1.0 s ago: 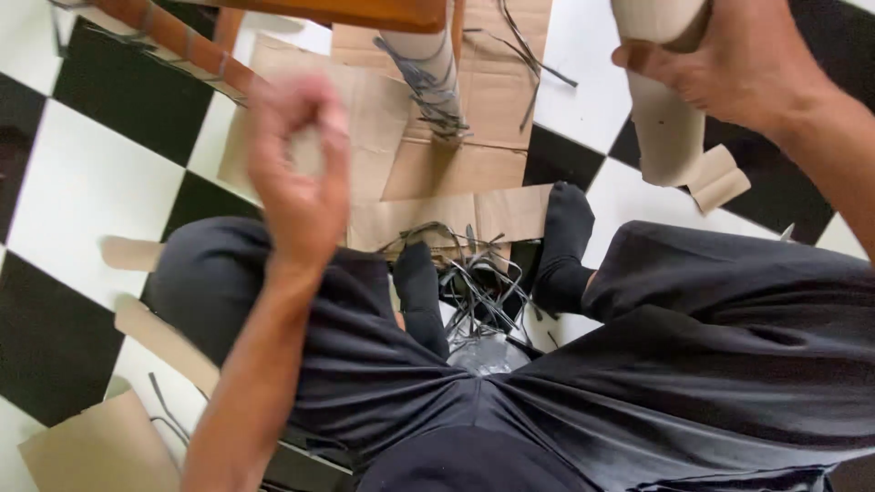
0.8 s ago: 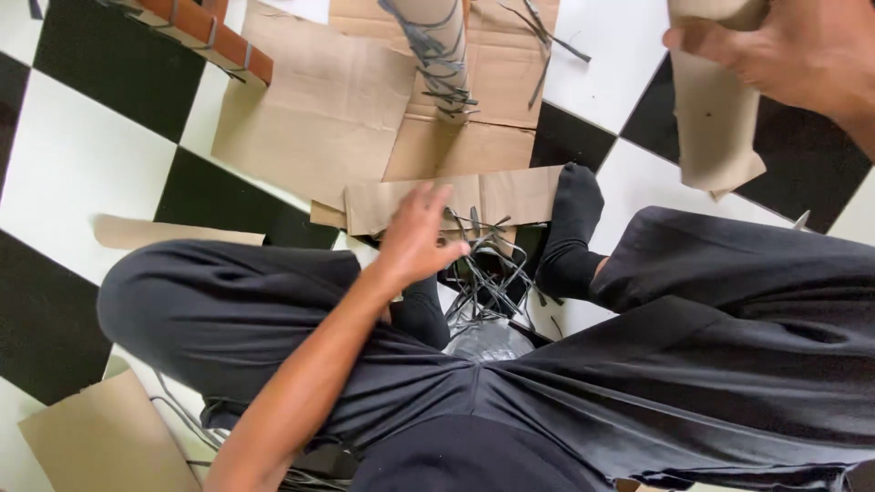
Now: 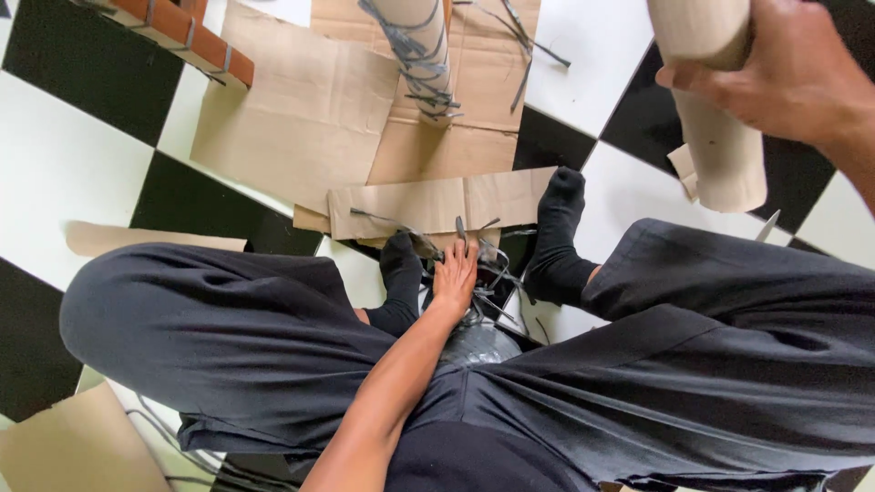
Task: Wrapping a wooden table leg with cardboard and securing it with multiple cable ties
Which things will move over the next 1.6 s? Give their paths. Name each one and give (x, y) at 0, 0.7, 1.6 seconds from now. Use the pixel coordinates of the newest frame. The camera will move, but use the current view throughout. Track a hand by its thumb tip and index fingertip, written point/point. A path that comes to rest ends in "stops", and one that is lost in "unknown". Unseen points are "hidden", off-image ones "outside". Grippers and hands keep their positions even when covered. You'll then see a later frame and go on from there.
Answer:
rolled cardboard tube: (707, 61) (733, 38) outside
bundle of dark gray ties: (485, 283) (479, 313) (439, 369)
left hand: (466, 262)/(469, 241) (482, 235)/(489, 232) (453, 216)/(465, 208)
right hand: (669, 89)/(697, 16) (689, 73)/outside (701, 23)/outside

